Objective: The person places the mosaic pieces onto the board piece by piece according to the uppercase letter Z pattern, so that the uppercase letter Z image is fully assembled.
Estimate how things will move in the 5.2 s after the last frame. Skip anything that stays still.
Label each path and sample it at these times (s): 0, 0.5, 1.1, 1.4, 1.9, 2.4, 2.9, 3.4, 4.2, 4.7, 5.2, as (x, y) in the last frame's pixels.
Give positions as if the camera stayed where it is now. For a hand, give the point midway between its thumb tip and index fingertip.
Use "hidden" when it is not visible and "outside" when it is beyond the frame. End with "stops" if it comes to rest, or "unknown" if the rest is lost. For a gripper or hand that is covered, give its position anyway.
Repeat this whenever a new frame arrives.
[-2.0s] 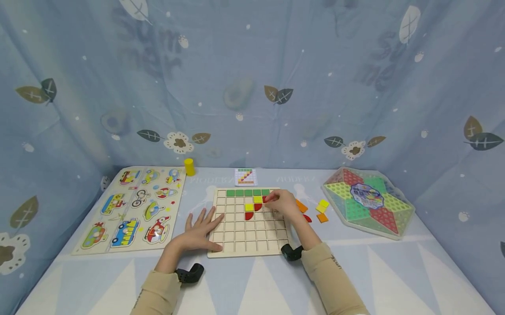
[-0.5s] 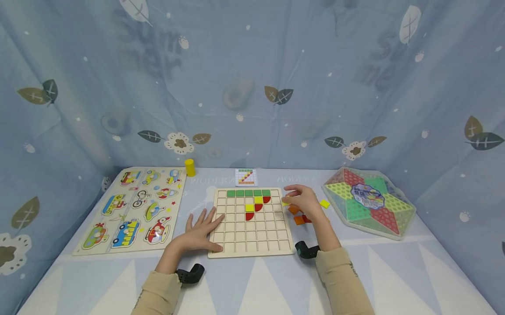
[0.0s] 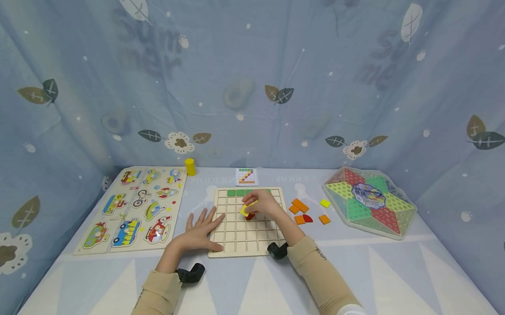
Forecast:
red quarter-circle tile: (308, 219) (308, 219) (308, 219) (308, 219) (306, 219) (298, 206) (251, 218) (240, 225) stops
yellow square tile: (326, 203) (326, 203) (326, 203) (326, 203) (326, 203) (326, 203) (326, 203) (326, 203) (326, 203) (326, 203) (297, 204)
right hand: (242, 207) (237, 214) (263, 204) (287, 208) (303, 216) (291, 209) (250, 216) (238, 225) (269, 203) (303, 205) (307, 205)

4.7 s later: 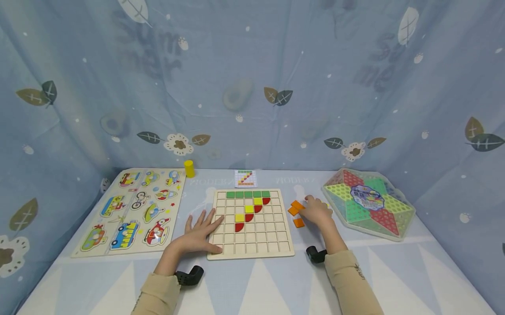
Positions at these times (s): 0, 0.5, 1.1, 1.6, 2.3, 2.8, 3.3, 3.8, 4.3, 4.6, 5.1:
yellow square tile: (326, 205) (297, 206) (259, 207) (229, 228) stops
orange square tile: (296, 205) (296, 205) (296, 205) (296, 205) (296, 205) (294, 202) (293, 200) (271, 205) (238, 225) (229, 233) (228, 238)
right hand: (302, 206) (306, 206) (255, 204) (226, 225) (237, 215) (281, 200) (290, 201) (266, 201) (231, 221) (226, 231) (226, 236)

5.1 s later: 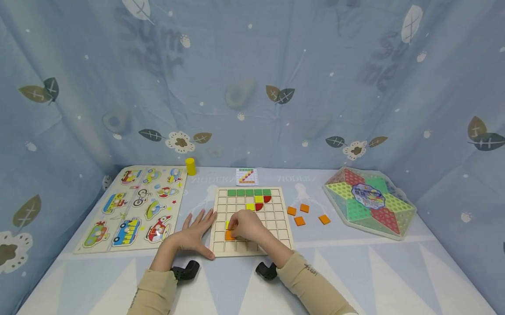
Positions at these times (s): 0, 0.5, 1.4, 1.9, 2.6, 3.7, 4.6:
orange square tile: (291, 211) (291, 211) (291, 211) (288, 205) (244, 229) (241, 234) (241, 234)
right hand: (227, 234) (247, 216) (291, 210) (286, 205) (241, 227) (257, 215) (304, 210)

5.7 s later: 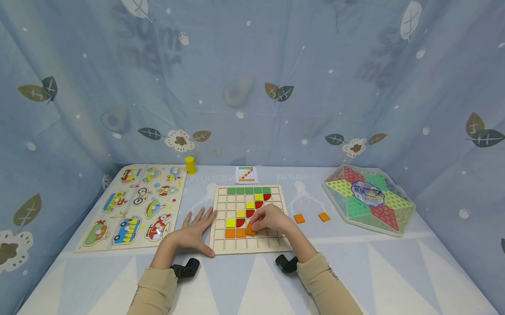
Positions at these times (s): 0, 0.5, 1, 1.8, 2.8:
orange square tile: (299, 219) (299, 219) (299, 219) (299, 217) (261, 231)
right hand: (249, 227) (250, 229) (281, 210) (296, 220) (259, 229)

